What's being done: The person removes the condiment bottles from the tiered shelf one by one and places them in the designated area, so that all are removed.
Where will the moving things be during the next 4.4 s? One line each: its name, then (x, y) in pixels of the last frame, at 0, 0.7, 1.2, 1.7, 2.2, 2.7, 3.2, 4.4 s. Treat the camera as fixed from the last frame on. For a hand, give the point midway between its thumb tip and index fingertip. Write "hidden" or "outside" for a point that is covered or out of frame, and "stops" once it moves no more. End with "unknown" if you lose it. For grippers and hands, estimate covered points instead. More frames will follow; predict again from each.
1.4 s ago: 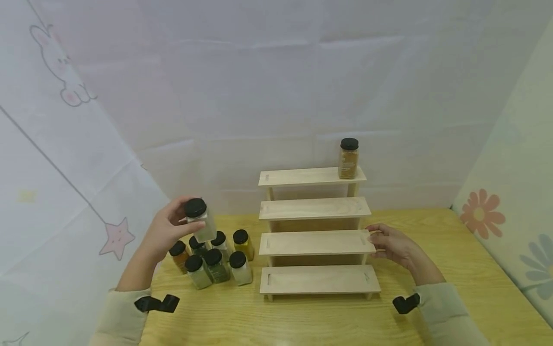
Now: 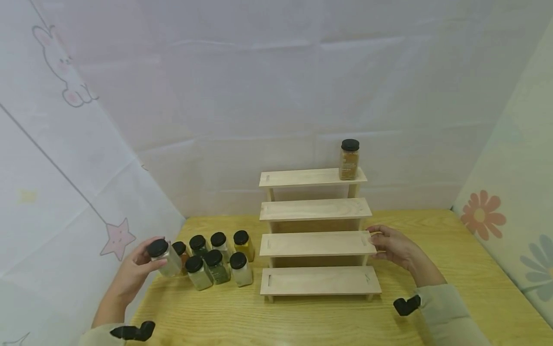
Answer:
glass spice jar with pale green powder and black lid: (165, 258) (171, 270) (176, 274) (178, 278) stops
left hand: (157, 250) (163, 261) (168, 267) (172, 270) (164, 259) (188, 222) (232, 200) (293, 161)

